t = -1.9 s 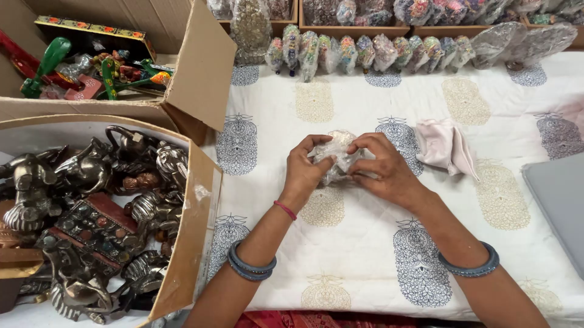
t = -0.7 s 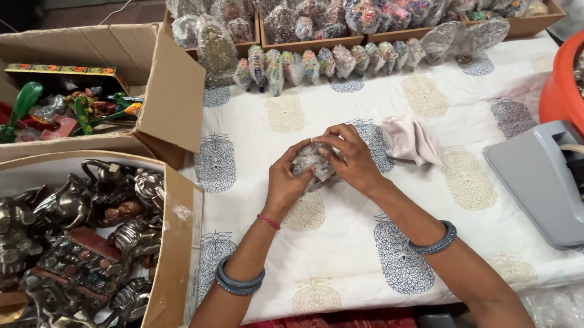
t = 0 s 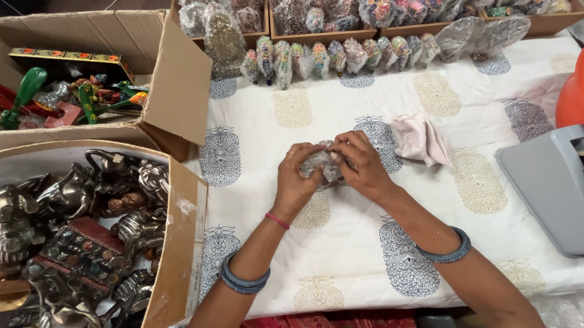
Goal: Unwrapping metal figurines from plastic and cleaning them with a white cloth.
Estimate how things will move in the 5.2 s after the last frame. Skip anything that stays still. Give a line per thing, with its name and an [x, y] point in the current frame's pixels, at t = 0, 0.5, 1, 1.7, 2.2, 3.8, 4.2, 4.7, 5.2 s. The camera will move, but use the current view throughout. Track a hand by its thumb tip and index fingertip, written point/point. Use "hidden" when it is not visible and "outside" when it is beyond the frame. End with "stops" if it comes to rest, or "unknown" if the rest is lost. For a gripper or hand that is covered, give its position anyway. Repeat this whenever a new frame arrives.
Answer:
plastic-wrapped metal figurine: [322, 165] [325, 163] [332, 166] [346, 167] [344, 167] [342, 159] stops
strip of clear tape: hidden hidden hidden hidden hidden outside [354, 147] [336, 146] [335, 147]
left hand: [320, 169]/[324, 147] [320, 170]/[324, 154] [325, 171]/[326, 158] [339, 169]/[340, 156] [339, 171]/[341, 157] [333, 168]/[337, 153] [332, 168]/[336, 153] [331, 167]/[333, 151] [331, 166]/[331, 159]
right hand: [331, 158]/[330, 151] [329, 160]/[331, 152] [391, 181]/[393, 173] outside outside [568, 229]/[569, 229] [358, 149]/[358, 152] [339, 143]/[342, 152] [339, 147]/[344, 156]

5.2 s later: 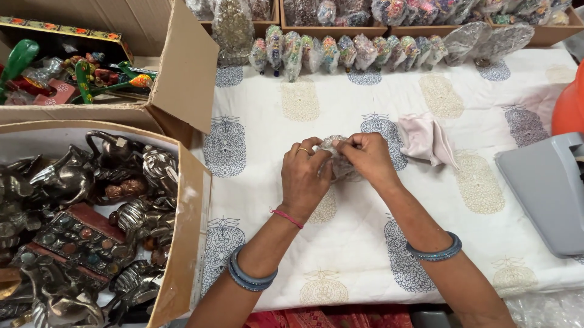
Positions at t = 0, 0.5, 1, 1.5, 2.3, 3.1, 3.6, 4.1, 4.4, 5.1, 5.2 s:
plastic-wrapped metal figurine: [335, 157] [333, 157] [333, 156] [334, 156] [333, 154] [329, 152] [330, 151] [330, 151] [329, 149] [326, 151] [322, 149]
left hand: [328, 163]/[328, 156] [328, 162]/[326, 156] [327, 162]/[326, 156] [326, 161]/[325, 155] [325, 154]/[321, 150] [322, 161]/[329, 156] [330, 176]/[329, 163] [327, 168]/[328, 161] [327, 169]/[328, 161] [327, 165]/[323, 158] [326, 161]/[321, 155]
right hand: [336, 144]/[340, 153] [333, 147]/[338, 154] [338, 155]/[337, 155] [343, 153]/[359, 154] [354, 176]/[353, 168] [340, 172]/[339, 162] [339, 165]/[346, 158] [351, 178]/[352, 159] [338, 169]/[342, 162] [348, 153]/[352, 148] [350, 153]/[354, 141]

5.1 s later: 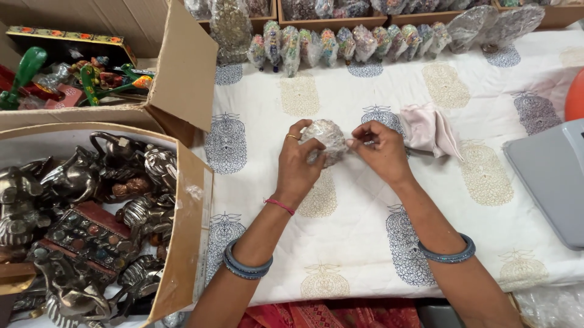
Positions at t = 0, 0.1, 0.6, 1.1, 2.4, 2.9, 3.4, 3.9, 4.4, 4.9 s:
left hand: [326, 156]/[321, 150] [324, 153]/[319, 147] [333, 151]/[321, 138] [317, 138]/[319, 129] [332, 158]/[315, 137] stops
right hand: [347, 144]/[351, 139] [349, 143]/[353, 132] [344, 140]/[347, 132] [351, 136]/[350, 127] [348, 140]/[351, 136] [344, 153]/[342, 137] [341, 148]/[341, 139] [338, 152]/[337, 139] [339, 149]/[335, 141] [350, 142]/[347, 134]

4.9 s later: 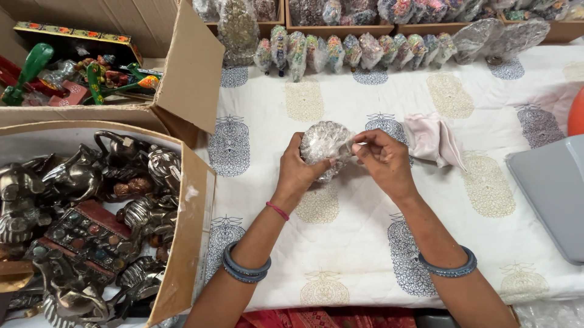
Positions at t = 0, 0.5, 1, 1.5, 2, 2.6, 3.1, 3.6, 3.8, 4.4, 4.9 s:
plastic-wrapped metal figurine: [327, 148] [328, 148] [325, 154] [330, 150] [330, 152] [328, 153] [326, 153] [324, 131] [315, 132] stops
strip of clear tape: hidden hidden hidden hidden hidden outside outside [511, 192] [452, 165] [352, 118] [334, 129]
left hand: [334, 160]/[317, 140] [336, 161]/[320, 141] [334, 164]/[320, 141] [340, 162]/[323, 139] [340, 164]/[322, 142] [338, 165]/[322, 141] [338, 164]/[321, 140] [333, 146]/[317, 127] [326, 144]/[308, 127] [324, 146]/[306, 128] [322, 143]/[303, 126]
right hand: [355, 148]/[352, 141] [348, 153]/[346, 142] [398, 163]/[398, 155] outside outside outside outside [572, 237]/[570, 234] [473, 175]/[467, 172] [357, 118]/[357, 125] [343, 130]/[341, 130]

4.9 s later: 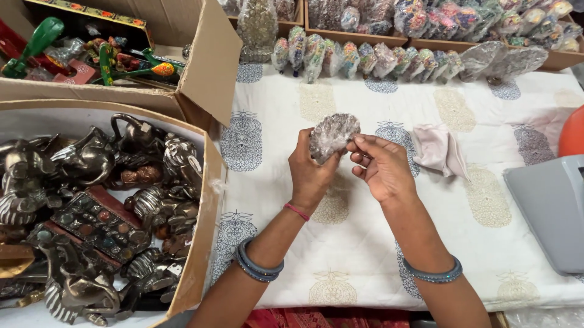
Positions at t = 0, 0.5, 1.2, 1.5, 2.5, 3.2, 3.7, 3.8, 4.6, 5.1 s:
plastic-wrapped metal figurine: [334, 138] [334, 139] [331, 139] [333, 139] [331, 141] [342, 145] [343, 147] [341, 148] [345, 147] [341, 151]
left hand: [340, 149]/[323, 131] [339, 151]/[322, 133] [336, 150]/[319, 133] [340, 151]/[323, 136] [344, 150]/[324, 137] [347, 157]/[331, 138] [347, 154]/[334, 136] [342, 149]/[332, 135] [351, 158]/[337, 137] [347, 161]/[332, 140]
right hand: [361, 139]/[358, 139] [356, 141]/[362, 143] [348, 149]/[351, 150] [344, 147]/[343, 155] [350, 149]/[367, 123] [349, 148]/[364, 123] [357, 148]/[352, 137] [370, 143]/[369, 130] [357, 155]/[364, 129] [363, 158]/[374, 121]

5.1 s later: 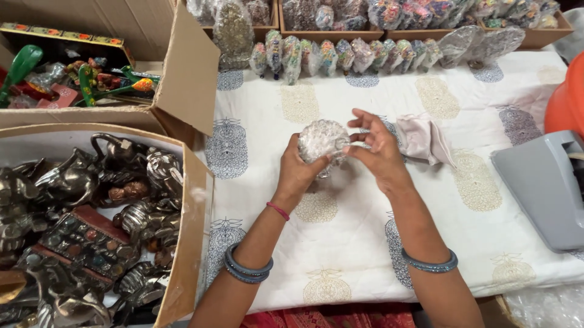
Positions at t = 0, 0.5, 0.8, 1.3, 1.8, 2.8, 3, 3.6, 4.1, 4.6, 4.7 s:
plastic-wrapped metal figurine: [324, 146] [314, 147] [325, 151] [329, 153] [328, 154] [325, 153] [322, 154] [330, 156] [332, 159] [338, 163] [339, 160]
strip of clear tape: hidden hidden hidden outside outside [386, 184] [349, 171] hidden hidden hidden hidden
left hand: [330, 155]/[315, 136] [324, 155]/[311, 137] [332, 159]/[317, 140] [338, 160]/[325, 142] [335, 161]/[322, 143] [328, 161]/[316, 141] [324, 163]/[314, 142] [336, 170]/[326, 146] [335, 173]/[326, 147] [337, 176]/[334, 151] [339, 173]/[331, 148]
right hand: [345, 151]/[354, 113] [567, 202]/[572, 197] outside outside outside [393, 189]/[395, 183] [356, 176]/[358, 170] [355, 164]/[349, 162] [359, 163]/[349, 160] [353, 135]/[365, 119] [362, 124]/[370, 116]

